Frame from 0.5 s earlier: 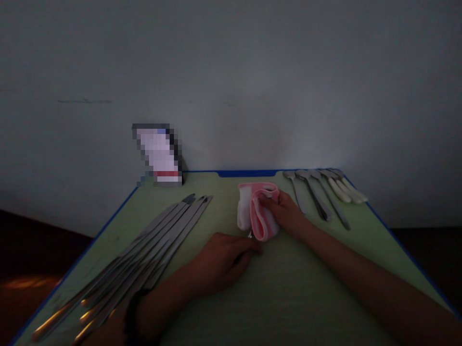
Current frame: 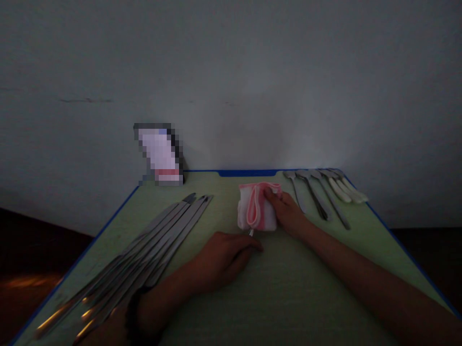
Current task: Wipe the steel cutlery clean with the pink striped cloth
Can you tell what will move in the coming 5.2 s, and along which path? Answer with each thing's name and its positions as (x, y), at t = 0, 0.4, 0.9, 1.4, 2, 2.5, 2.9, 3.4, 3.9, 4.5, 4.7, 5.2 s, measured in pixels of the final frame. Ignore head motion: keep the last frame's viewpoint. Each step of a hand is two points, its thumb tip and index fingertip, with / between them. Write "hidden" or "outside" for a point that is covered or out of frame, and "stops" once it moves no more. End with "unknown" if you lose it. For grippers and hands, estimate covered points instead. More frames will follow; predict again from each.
pink and white striped cloth: (258, 206) (260, 206) (260, 202) (265, 199) (271, 195) (264, 201) (258, 207) stops
small steel spoon: (253, 230) (250, 219) (253, 223) (261, 224) (260, 219) (260, 222) (258, 226) (256, 230) (254, 230) (255, 230) (255, 231) (259, 229)
left hand: (251, 250)/(261, 253) (246, 237)/(252, 244) (249, 244)/(258, 247) (252, 256)/(258, 264) (251, 238)/(250, 249) (251, 242)/(249, 254) (252, 246)/(248, 257) (244, 267)/(229, 272) (251, 250)/(249, 267) (248, 262)/(239, 271) (247, 266)/(237, 275) (255, 252)/(245, 270)

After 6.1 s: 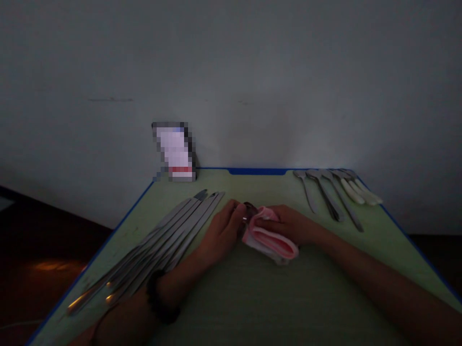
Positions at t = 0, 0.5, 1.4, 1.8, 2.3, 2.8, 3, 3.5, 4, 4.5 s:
pink and white striped cloth: (269, 237) (285, 240) (288, 240) (288, 248) (287, 247) (284, 247) (285, 248) stops
small steel spoon: (256, 219) (259, 223) (261, 224) (261, 231) (260, 229) (258, 228) (259, 228) (263, 229) stops
left hand: (245, 207)/(246, 219) (243, 212)/(247, 208) (247, 212)/(248, 222) (255, 227)/(255, 227) (256, 223)/(256, 229) stops
right hand: (259, 225)/(258, 233) (269, 233)/(277, 239) (270, 229)/(280, 238) (266, 237)/(280, 242) (267, 235)/(279, 241) (263, 235)/(274, 240) (262, 235)/(274, 241) (272, 235)/(281, 240) stops

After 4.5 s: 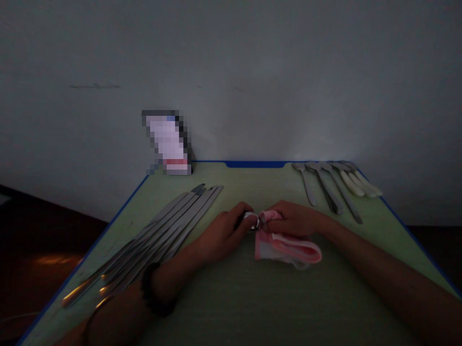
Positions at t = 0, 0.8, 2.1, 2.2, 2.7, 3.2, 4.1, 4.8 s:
pink and white striped cloth: (285, 243) (279, 239) (270, 227) (270, 228) (280, 228) (265, 236) (282, 255) (280, 189)
small steel spoon: (262, 222) (254, 220) (249, 211) (249, 211) (257, 212) (247, 211) (250, 203) (233, 196)
left hand: (255, 217)/(255, 221) (250, 209)/(246, 224) (236, 195)/(238, 225) (237, 198)/(242, 221) (250, 211)/(256, 206) (246, 211)/(253, 204) (253, 206)/(255, 208) (233, 202)/(240, 214)
right hand: (266, 229)/(276, 233) (260, 220)/(269, 228) (263, 215)/(260, 211) (263, 217)/(260, 213) (264, 206)/(274, 215) (255, 222)/(262, 228) (276, 229)/(277, 240) (300, 175)/(274, 173)

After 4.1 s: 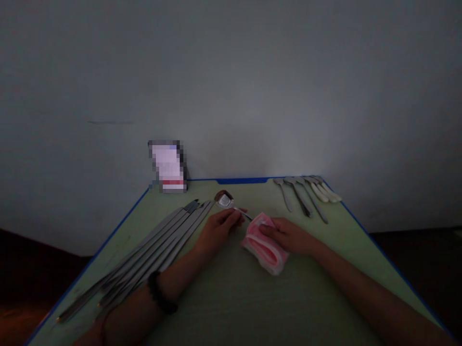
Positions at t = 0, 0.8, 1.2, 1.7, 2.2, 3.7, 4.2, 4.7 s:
pink and white striped cloth: (265, 244) (263, 197) hidden hidden hidden (231, 205) stops
small steel spoon: (240, 210) (225, 204) (244, 212) (241, 213) (237, 210) (240, 199) (285, 195) (285, 195)
left hand: (242, 213)/(244, 215) (226, 209)/(232, 220) (242, 219)/(244, 229) (241, 223)/(244, 228) (240, 224)/(242, 237) (239, 214)/(242, 230) (253, 236)/(253, 246) (253, 237)/(251, 247)
right hand: (261, 229)/(263, 241) (278, 186)/(258, 186) unknown

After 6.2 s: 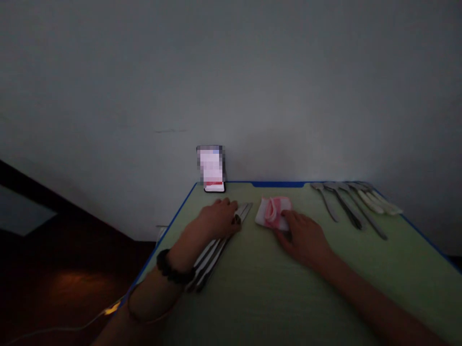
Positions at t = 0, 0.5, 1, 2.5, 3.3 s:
pink and white striped cloth: (274, 212) (272, 212) (272, 207) (285, 198) (296, 197)
steel table knife: (226, 242) (226, 242) (226, 242) (243, 243) (255, 236)
left hand: (243, 227)/(240, 210) (226, 227)/(222, 209) (209, 230)/(205, 220) (257, 216)/(258, 224) (253, 246)/(252, 246)
right hand: (278, 229)/(282, 217) (281, 229)/(283, 216) (281, 223)/(284, 210) (289, 209)/(292, 207) (306, 199)/(299, 198)

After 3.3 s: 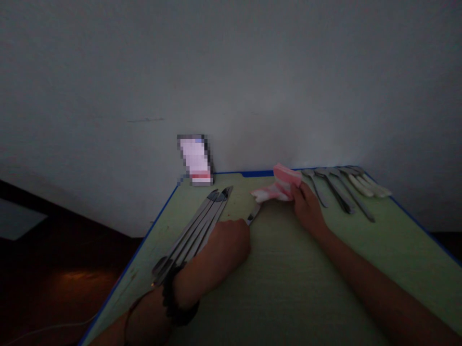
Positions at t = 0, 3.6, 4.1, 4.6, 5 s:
pink and white striped cloth: (279, 185) hidden hidden (276, 201) (280, 195)
steel table knife: (244, 228) (289, 209) (292, 211) (283, 211) (285, 212)
left hand: (241, 238)/(241, 238) (284, 223)/(289, 224) (287, 230)/(291, 223) (280, 221)/(282, 243) (286, 226)/(286, 239)

